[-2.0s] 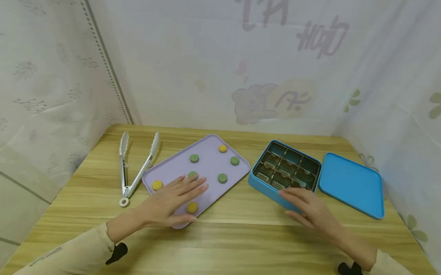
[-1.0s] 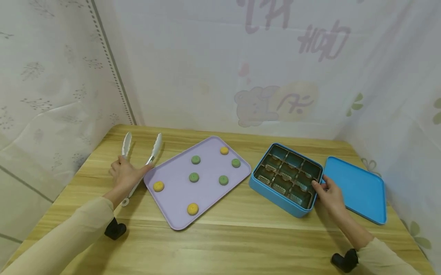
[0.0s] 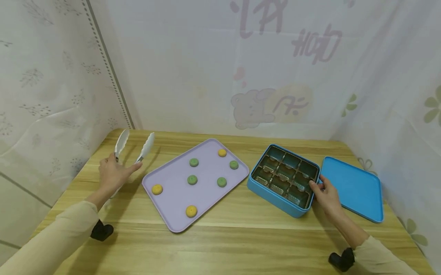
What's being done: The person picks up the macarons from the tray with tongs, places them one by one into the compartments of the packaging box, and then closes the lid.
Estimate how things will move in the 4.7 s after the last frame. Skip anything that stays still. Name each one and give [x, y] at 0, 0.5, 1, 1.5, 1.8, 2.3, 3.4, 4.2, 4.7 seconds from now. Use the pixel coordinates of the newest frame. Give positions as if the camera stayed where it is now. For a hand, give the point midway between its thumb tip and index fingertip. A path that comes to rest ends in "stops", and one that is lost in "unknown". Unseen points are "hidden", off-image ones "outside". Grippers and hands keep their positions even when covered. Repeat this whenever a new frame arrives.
white and steel tongs: [127, 163] [116, 184] [108, 201] [107, 200] [110, 198] [116, 193] [229, 167] [241, 164] [238, 166]
yellow macaron: [157, 189] [157, 189] [157, 189] [157, 189] [158, 189] [164, 182] [262, 172] stops
left hand: [122, 159] [119, 181] [112, 200] [117, 200] [121, 198] [126, 192] [231, 170] [239, 170] [237, 173]

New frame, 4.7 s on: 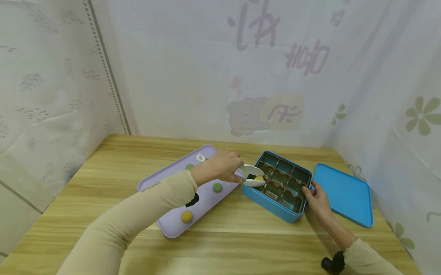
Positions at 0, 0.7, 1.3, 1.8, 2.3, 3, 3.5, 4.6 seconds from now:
white and steel tongs: [236, 170] [205, 182] [133, 208] [138, 213] [140, 213] [144, 206] [175, 192] [242, 180]
yellow macaron: [187, 217] [187, 217] [187, 217] [187, 217] [187, 217] [191, 210] [218, 195] [275, 187]
left hand: [234, 177] [207, 185] [140, 209] [142, 216] [146, 216] [149, 209] [178, 193] [243, 182]

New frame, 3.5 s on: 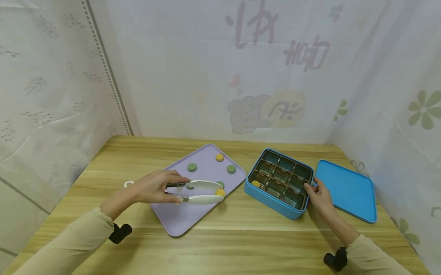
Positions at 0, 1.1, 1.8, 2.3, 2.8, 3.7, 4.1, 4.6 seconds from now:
white and steel tongs: [176, 191] [243, 178] [251, 177] [246, 177] [200, 162] [193, 163] stops
yellow macaron: [220, 193] [276, 184] [278, 185] [272, 191] stops
left hand: [180, 192] [244, 180] [251, 182] [248, 179] [202, 160] [194, 163] stops

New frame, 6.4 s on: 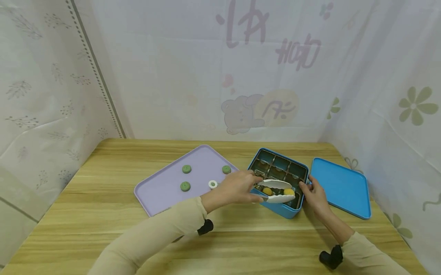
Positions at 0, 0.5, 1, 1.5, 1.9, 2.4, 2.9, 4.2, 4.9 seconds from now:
white and steel tongs: [256, 189] [259, 190] [251, 193] [206, 195] [168, 200] [145, 200] [147, 199] [157, 192] [205, 170]
yellow macaron: [289, 192] [287, 196] [285, 198] stops
green macaron: [185, 186] [185, 186] [185, 186] [185, 186] [185, 186] [185, 186] [185, 186] [194, 177] [237, 163]
left hand: [258, 192] [262, 193] [253, 194] [210, 194] [170, 196] [147, 198] [148, 197] [159, 190] [207, 171]

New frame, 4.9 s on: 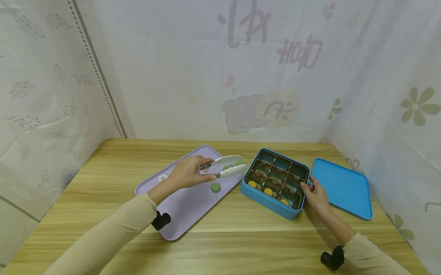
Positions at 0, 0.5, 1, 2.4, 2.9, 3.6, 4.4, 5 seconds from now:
white and steel tongs: [207, 170] [228, 168] [233, 168] [192, 176] [164, 179] [157, 181] [158, 181] [181, 173]
green macaron: [238, 163] [258, 163] hidden [259, 172] stops
green macaron: [187, 169] [187, 169] [187, 169] [187, 169] [187, 169] [187, 169] [188, 168] [211, 160]
left hand: [208, 171] [230, 169] [234, 170] [191, 175] [164, 177] [155, 178] [157, 179] [181, 172]

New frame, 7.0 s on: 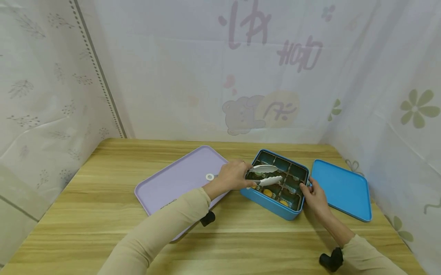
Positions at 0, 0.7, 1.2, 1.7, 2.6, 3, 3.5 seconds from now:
white and steel tongs: [248, 176] [225, 180] [189, 191] [179, 195] [181, 193] [191, 181] [219, 167]
green macaron: [216, 188] [216, 188] [216, 188] [216, 188] [216, 185] [225, 171] [248, 159]
left hand: [249, 177] [225, 179] [190, 189] [180, 195] [182, 193] [191, 180] [219, 166]

